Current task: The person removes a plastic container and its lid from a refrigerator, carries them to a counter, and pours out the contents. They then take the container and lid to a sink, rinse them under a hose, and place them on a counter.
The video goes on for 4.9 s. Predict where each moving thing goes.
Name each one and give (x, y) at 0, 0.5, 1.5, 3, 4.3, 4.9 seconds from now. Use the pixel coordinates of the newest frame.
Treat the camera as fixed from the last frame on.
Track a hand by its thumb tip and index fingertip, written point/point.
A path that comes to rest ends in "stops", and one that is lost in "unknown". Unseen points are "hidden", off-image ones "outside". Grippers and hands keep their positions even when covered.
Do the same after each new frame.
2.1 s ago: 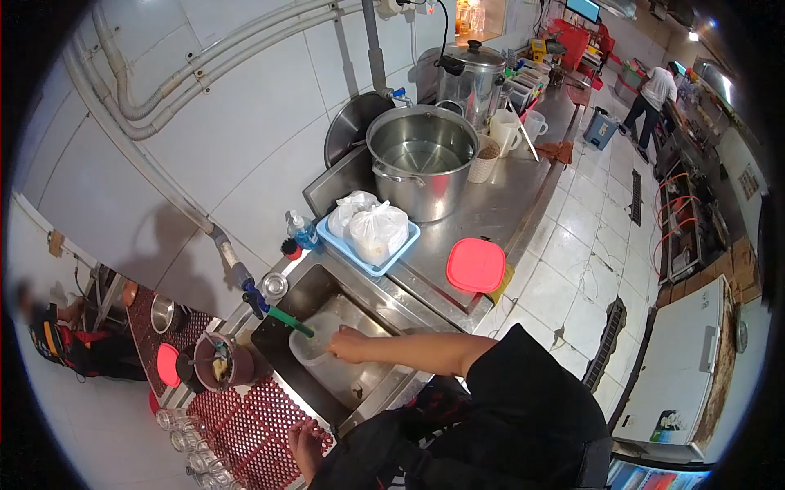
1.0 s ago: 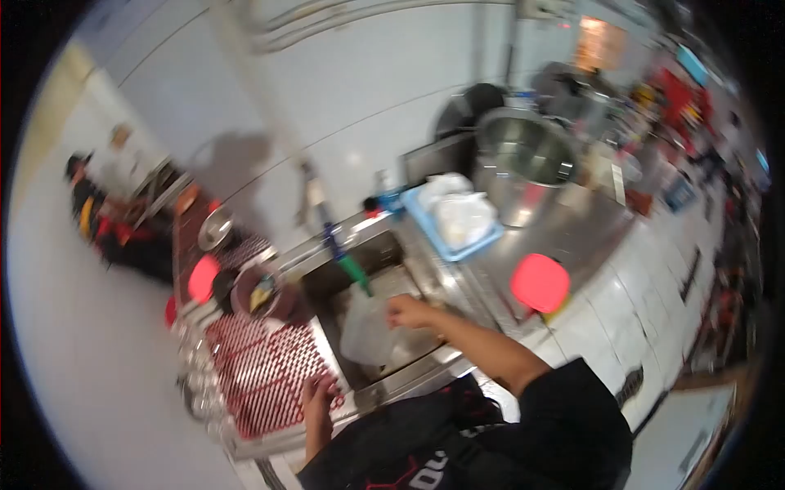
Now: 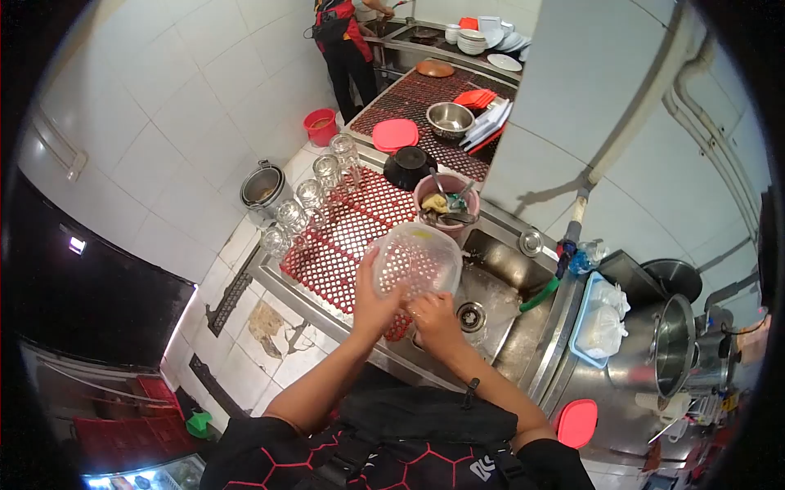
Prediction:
translucent plastic container: (417, 265) (378, 283) (409, 279) (444, 319) (450, 323) (451, 329)
yellow sponge: (435, 203) (442, 212) (461, 237) (431, 327) (440, 311) (448, 323)
left hand: (397, 283)/(377, 252) (346, 284)/(344, 265) (385, 295)/(381, 255) (409, 325)/(425, 289) (422, 310)/(429, 294) (420, 315)/(430, 289)
right hand: (414, 318)/(407, 303) (427, 200)/(433, 198) (458, 237)/(457, 224) (420, 334)/(423, 327) (422, 322)/(413, 320) (435, 310)/(427, 314)

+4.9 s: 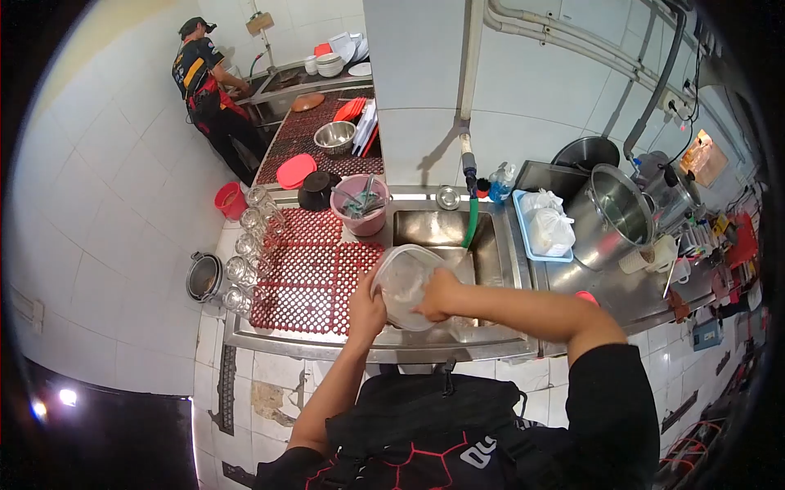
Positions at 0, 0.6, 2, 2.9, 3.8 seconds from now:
translucent plastic container: (411, 285) (424, 279) (405, 275) (411, 285) (468, 260)
yellow sponge: (413, 295) (400, 291) hidden (362, 195) (360, 203)
left hand: (379, 287)/(376, 262) (384, 285)/(387, 259) (388, 307)/(374, 290) (400, 304)/(387, 290) (446, 265)/(447, 250)
right hand: (391, 280)/(389, 292) (401, 307)/(394, 312) (445, 272)/(444, 251) (375, 204)/(372, 184) (466, 254)/(460, 255)

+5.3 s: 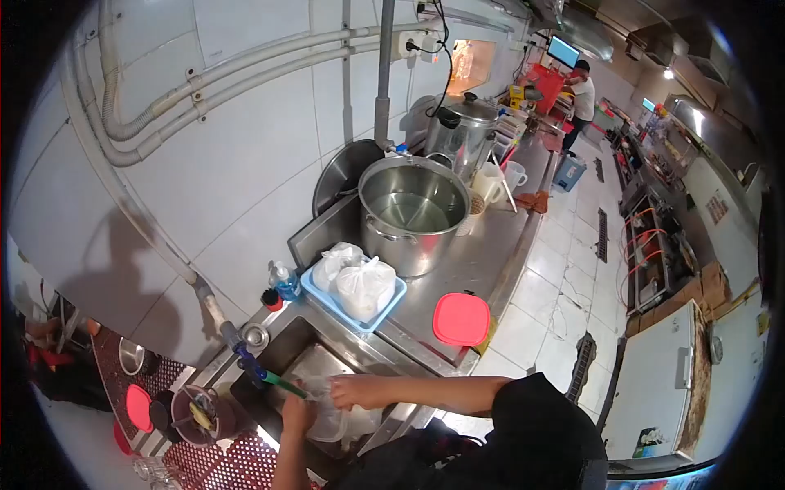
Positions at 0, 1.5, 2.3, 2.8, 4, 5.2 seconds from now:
translucent plastic container: (324, 409) (321, 407) (317, 404) (333, 383) (331, 412) (320, 407)
left hand: (309, 395)/(302, 384) (294, 417)/(286, 414) (299, 415)/(296, 417) (313, 405)/(312, 408) (294, 413)/(296, 409) (317, 423)/(297, 415)
right hand: (351, 405)/(348, 405) (340, 442)/(343, 432) (305, 385)/(302, 386) (306, 389)/(300, 396) (345, 413)/(346, 415) (338, 416)/(338, 416)

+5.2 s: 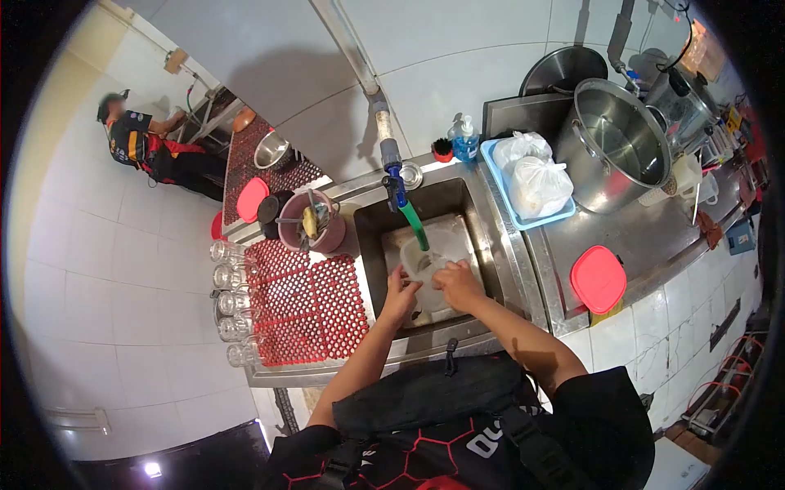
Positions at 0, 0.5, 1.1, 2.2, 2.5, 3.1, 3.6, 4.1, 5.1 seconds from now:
translucent plastic container: (429, 269) (421, 298) (420, 278) (425, 266) (446, 262) (443, 272) (450, 266) (451, 262) (424, 250)
left hand: (415, 283)/(402, 265) (408, 327)/(392, 297) (405, 302)/(389, 287) (409, 285)/(392, 252) (423, 288)/(407, 253) (425, 290)/(411, 256) (431, 294)/(416, 258) (426, 285)/(415, 253) (410, 274)/(396, 264)
right hand: (439, 288)/(439, 288) (442, 277)/(441, 280) (422, 290)/(421, 288) (411, 282)/(415, 270) (420, 266)/(421, 260) (428, 269)/(431, 259) (433, 260)/(436, 252) (428, 267)/(431, 258) (441, 279)/(440, 280)

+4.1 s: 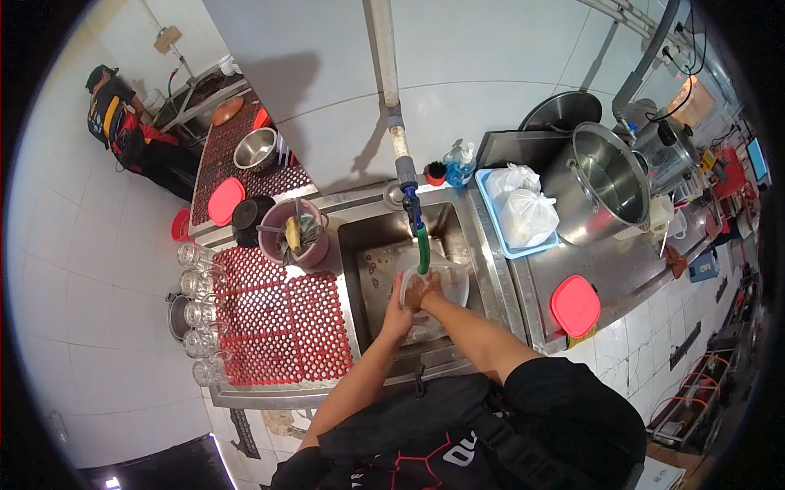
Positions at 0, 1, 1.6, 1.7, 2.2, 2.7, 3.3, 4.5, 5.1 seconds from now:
translucent plastic container: (435, 285) (409, 273) (405, 283) (400, 290) (410, 273) (381, 300) (363, 290) (410, 273) (409, 270)
left hand: (414, 308)/(405, 275) (400, 296)/(383, 285) (359, 386)/(339, 377) (360, 396)/(340, 388) (355, 433)/(335, 421) (344, 475)/(333, 464) (327, 471)/(320, 460) (373, 471)/(373, 467) (389, 479)/(387, 474)
right hand: (408, 289)/(410, 280) (429, 302)/(428, 304) (433, 306)/(425, 309) (432, 305)/(423, 307) (428, 308)/(419, 304) (416, 329)/(417, 329) (414, 317)/(413, 310) (431, 307)/(421, 306) (427, 305)/(419, 302)

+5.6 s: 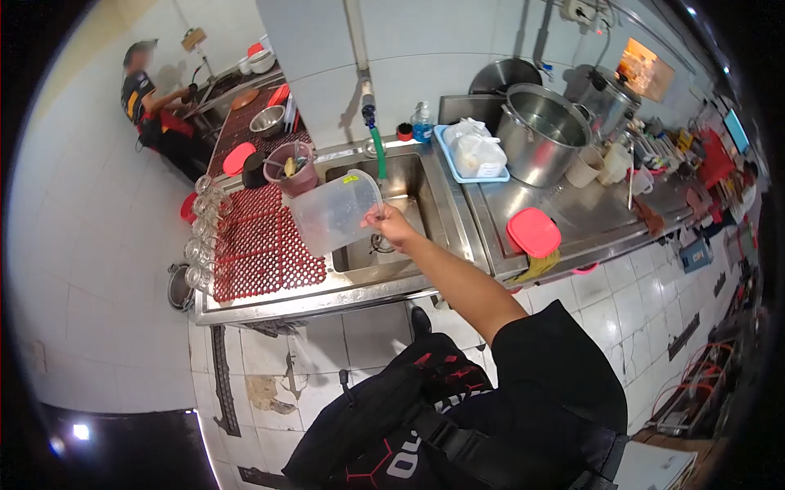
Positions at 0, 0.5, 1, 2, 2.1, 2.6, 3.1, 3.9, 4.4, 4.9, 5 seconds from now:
translucent plastic container: (336, 212) (334, 216) (471, 223) (588, 198) stops
red plastic lid: (534, 232) (534, 232) (534, 232) (530, 226) (506, 221) (381, 195) (388, 199) (378, 210) (397, 221) (393, 201) (383, 212)
left hand: (339, 422)/(336, 417) (308, 423)/(305, 417) (365, 396)/(362, 389) (530, 216)/(512, 211) (506, 208)/(492, 205) (383, 202)/(363, 203) (385, 198)/(387, 196) (357, 199)/(380, 196) (390, 207)/(391, 206) (387, 197)/(398, 198) (376, 198)/(388, 201)
right hand: (364, 221)/(365, 217) (361, 241)/(364, 235) (515, 248)/(517, 243) (542, 227)/(556, 213) (524, 213)/(529, 201) (393, 183)/(390, 182) (380, 191)/(381, 192) (385, 214)/(376, 198) (393, 196)/(396, 200) (389, 205)/(389, 202) (386, 215)/(385, 212)

